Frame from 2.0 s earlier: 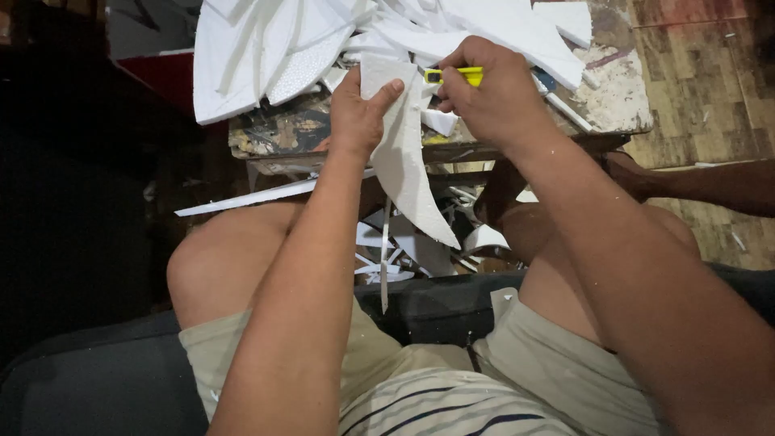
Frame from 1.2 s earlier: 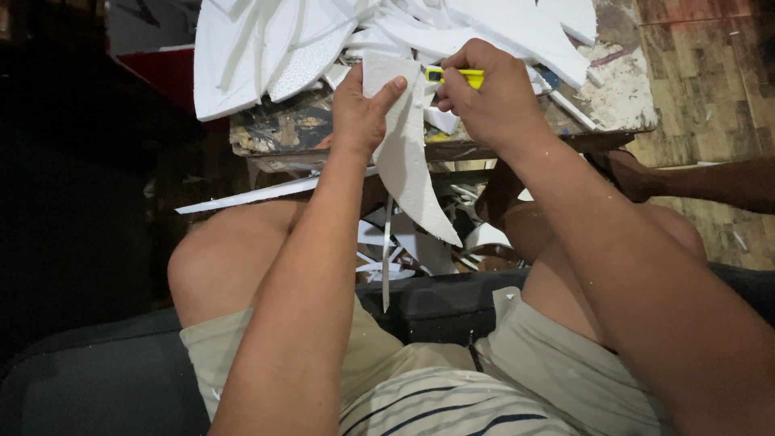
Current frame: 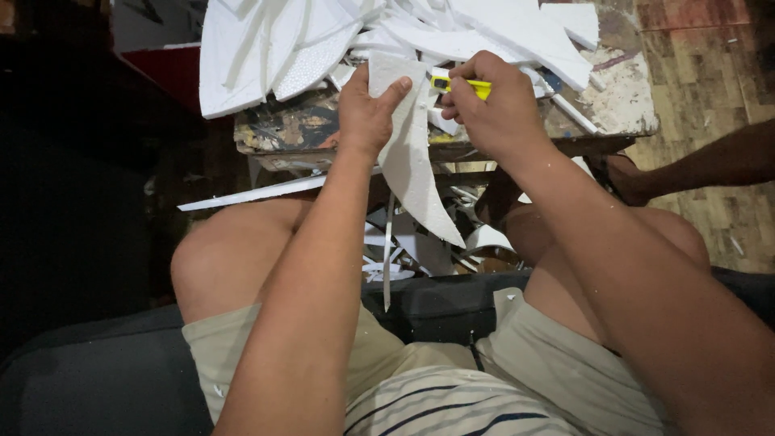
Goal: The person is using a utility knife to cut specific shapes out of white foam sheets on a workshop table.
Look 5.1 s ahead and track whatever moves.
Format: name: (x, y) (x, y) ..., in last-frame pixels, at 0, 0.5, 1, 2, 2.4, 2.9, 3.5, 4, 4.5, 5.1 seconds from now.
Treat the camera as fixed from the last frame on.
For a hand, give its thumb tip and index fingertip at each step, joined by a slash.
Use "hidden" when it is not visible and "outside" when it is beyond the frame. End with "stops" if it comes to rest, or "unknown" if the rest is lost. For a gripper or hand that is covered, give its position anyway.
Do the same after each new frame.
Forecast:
curved white foam piece: (408, 145) (408, 145) (407, 145) (407, 146) (406, 150) (406, 150) (405, 148) (406, 146) (403, 146) (409, 129)
yellow utility knife: (465, 86) (474, 88) (470, 87) (457, 95) (456, 100) (458, 107) (461, 119) (455, 122) (432, 149) (444, 109)
right hand: (456, 79)/(449, 85) (468, 79)/(461, 87) (466, 80)/(457, 87) (450, 88)/(445, 93) (445, 96)/(442, 90) (442, 106)/(439, 98) (446, 123)/(442, 111) (445, 123)/(440, 112) (434, 144)/(444, 124) (443, 119)/(447, 110)

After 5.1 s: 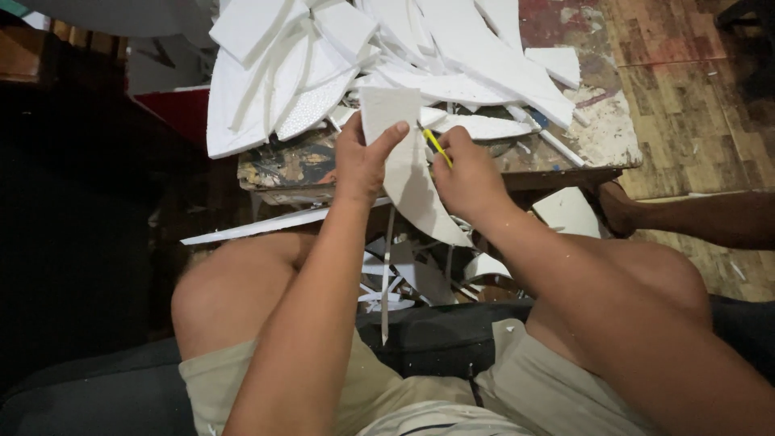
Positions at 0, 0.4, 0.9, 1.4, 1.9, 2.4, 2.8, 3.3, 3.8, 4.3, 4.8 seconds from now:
curved white foam piece: (406, 167) (406, 160) (407, 157) (406, 156) (407, 157) (406, 157) (404, 155) (405, 156) (404, 156) (402, 157) (400, 127)
yellow utility knife: (438, 148) (441, 134) (439, 134) (437, 140) (437, 147) (438, 158) (434, 150) (433, 149) (433, 162) (434, 168) (435, 139)
left hand: (412, 126)/(389, 113) (408, 131)/(391, 120) (412, 131)/(396, 122) (413, 129)/(397, 121) (414, 130)/(398, 124) (414, 129)/(398, 123) (413, 129)/(396, 120) (417, 132)/(396, 122) (415, 132)/(394, 121) (414, 128)/(386, 110) (410, 134)/(394, 129)
right hand: (438, 157)/(441, 149) (443, 144)/(441, 134) (441, 143)/(436, 130) (443, 150)/(436, 140) (444, 158)/(439, 148) (442, 172)/(436, 162) (438, 163)/(431, 150) (438, 163)/(430, 150) (437, 174)/(432, 164) (438, 181)/(434, 170) (441, 148)/(434, 135)

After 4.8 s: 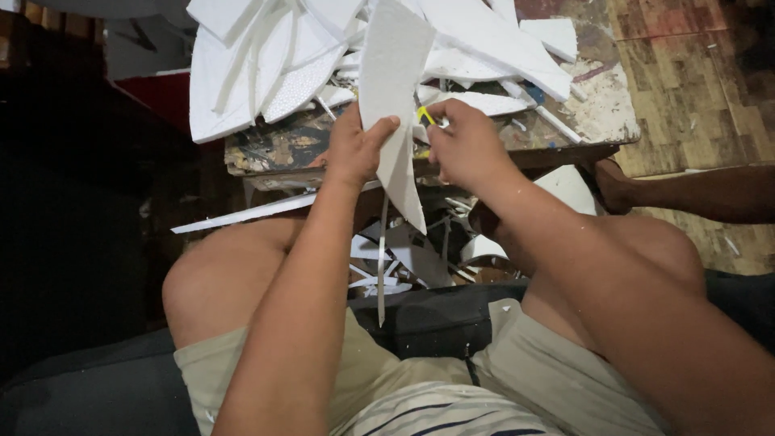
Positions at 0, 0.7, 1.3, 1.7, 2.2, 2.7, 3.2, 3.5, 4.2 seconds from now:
yellow utility knife: (427, 117) (424, 110) (426, 111) (426, 122) (429, 137) (424, 124) (426, 137) (425, 139) (422, 145)
right hand: (434, 127)/(426, 114) (430, 117)/(423, 110) (435, 119)/(426, 113) (433, 137)/(428, 128) (437, 147)/(431, 137) (430, 133)/(425, 124) (437, 145)/(431, 136) (432, 152)/(429, 142) (432, 153)/(427, 148)

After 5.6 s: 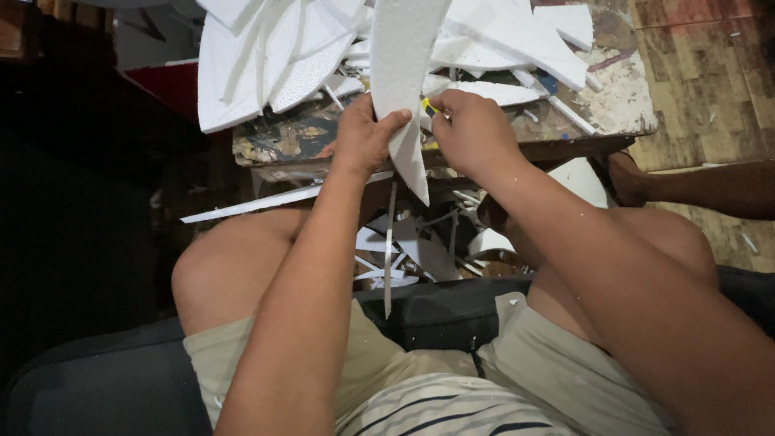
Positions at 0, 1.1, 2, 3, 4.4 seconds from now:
curved white foam piece: (400, 68) (401, 66) (401, 68) (400, 56) (408, 55)
yellow utility knife: (431, 109) (432, 127) (434, 135) (433, 116) (431, 120)
right hand: (439, 116)/(432, 105) (442, 137)/(437, 129) (444, 145)/(437, 138) (438, 130)/(432, 118) (441, 135)/(433, 125)

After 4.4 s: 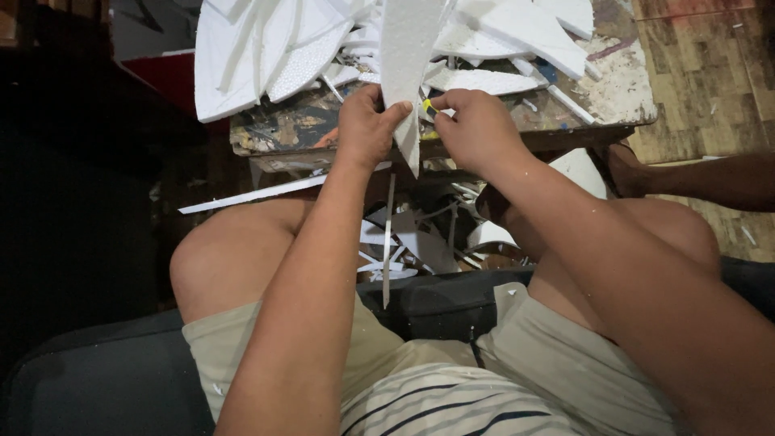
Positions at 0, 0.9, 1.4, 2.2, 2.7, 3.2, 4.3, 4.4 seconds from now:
curved white foam piece: (407, 42) (409, 44) (408, 45) (408, 42) (409, 40) (407, 42) (393, 29) (395, 29)
yellow utility knife: (430, 108) (433, 115) (428, 109) (428, 120) (431, 126) (427, 124) (431, 105) (430, 107)

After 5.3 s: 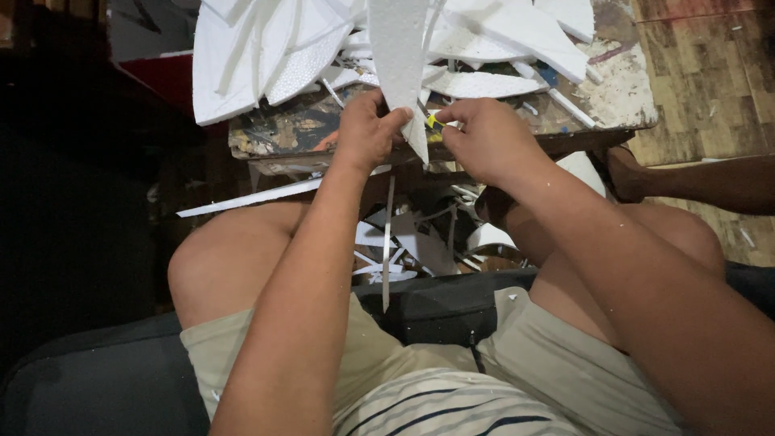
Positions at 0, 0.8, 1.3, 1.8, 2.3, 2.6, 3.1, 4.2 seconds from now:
curved white foam piece: (397, 36) (399, 39) (400, 36) (399, 40) (400, 39) (412, 30) (406, 28) (404, 30)

